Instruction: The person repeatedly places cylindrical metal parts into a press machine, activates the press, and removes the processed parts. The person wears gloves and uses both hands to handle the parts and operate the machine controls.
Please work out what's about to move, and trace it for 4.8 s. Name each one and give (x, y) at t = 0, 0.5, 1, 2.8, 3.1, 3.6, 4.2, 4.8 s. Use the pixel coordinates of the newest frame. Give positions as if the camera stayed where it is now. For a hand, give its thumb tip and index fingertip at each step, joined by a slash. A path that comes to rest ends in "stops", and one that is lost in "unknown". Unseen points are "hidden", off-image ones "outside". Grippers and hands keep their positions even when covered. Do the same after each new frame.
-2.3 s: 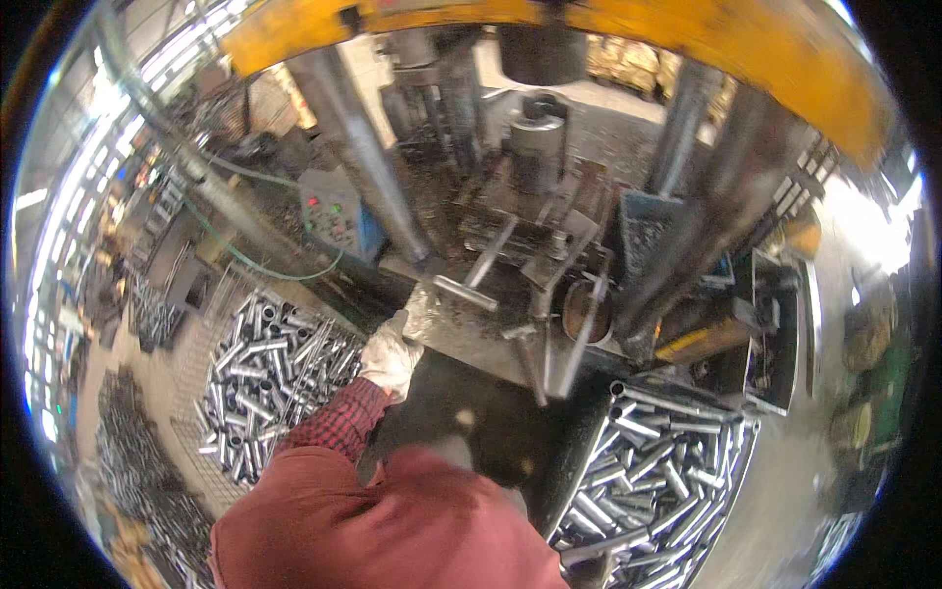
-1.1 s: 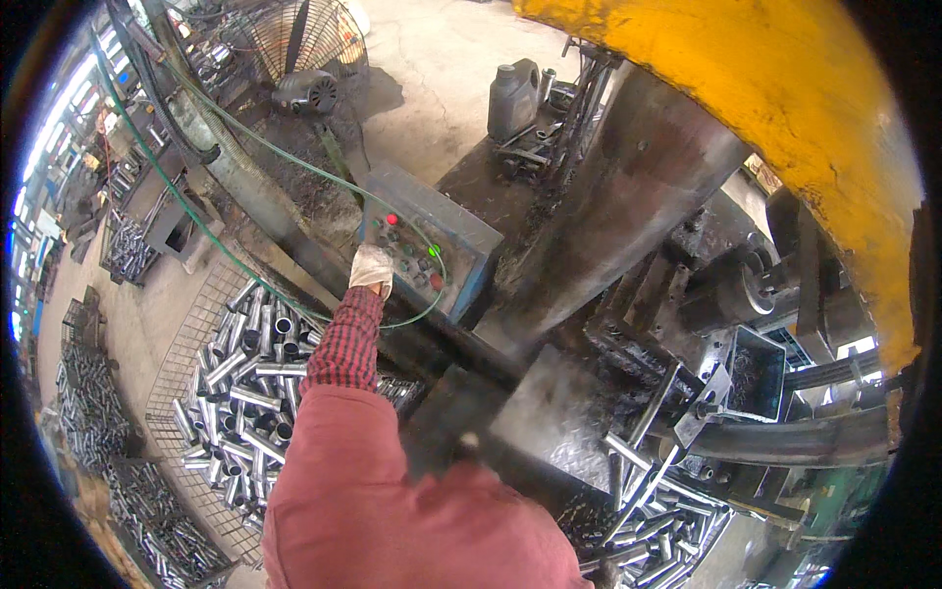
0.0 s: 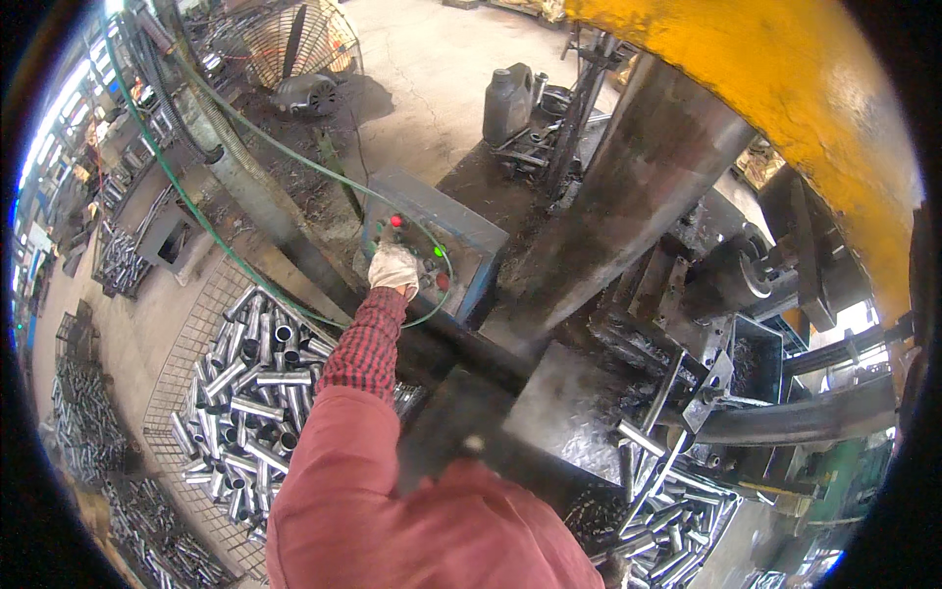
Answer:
short shiny steel tube: (626, 549) (618, 562) hidden hidden hidden hidden hidden (595, 559)
left hand: (405, 265)/(401, 260) (386, 258)/(384, 259) (396, 266)/(397, 262) (421, 280)/(426, 269) (421, 275)/(422, 270) (393, 292)/(393, 282) (399, 269)/(399, 261) (392, 249)/(389, 247)
right hand: (602, 541)/(601, 536) (593, 543)/(593, 539) (593, 552)/(593, 547) (585, 557)/(586, 553) (584, 552)/(585, 549) (584, 549)/(584, 545) (587, 545)/(588, 541) (575, 559)/(574, 554)

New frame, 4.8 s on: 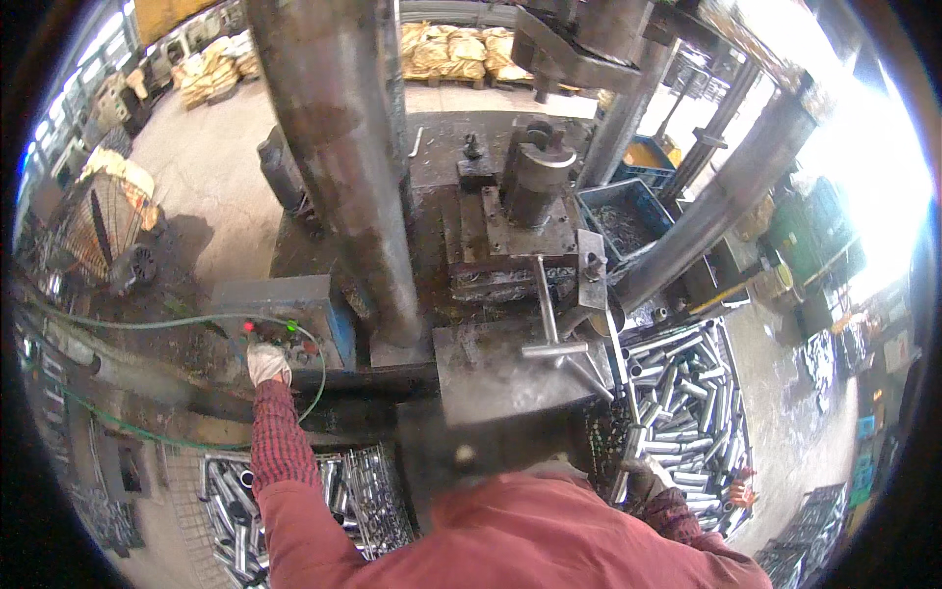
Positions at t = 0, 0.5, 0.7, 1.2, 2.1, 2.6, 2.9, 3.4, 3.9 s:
short shiny steel tube: (629, 462) (656, 410) (661, 349) (620, 301) (625, 298) (633, 177) (605, 146) (553, 126) (543, 133)
left hand: (271, 351)/(269, 351) (267, 360)/(257, 345) (304, 397)/(283, 382) (361, 442)/(340, 424) (408, 450)/(384, 440) (460, 413)/(439, 398) (498, 394)/(466, 379) (570, 366)/(548, 331) (549, 355)/(545, 324)
right hand: (611, 476)/(607, 473) (650, 407)/(644, 400) (644, 356)/(643, 350) (598, 308)/(603, 299) (599, 323)/(603, 323) (609, 197)/(611, 173) (581, 170)/(582, 147) (540, 140)/(534, 124) (561, 147)/(567, 114)

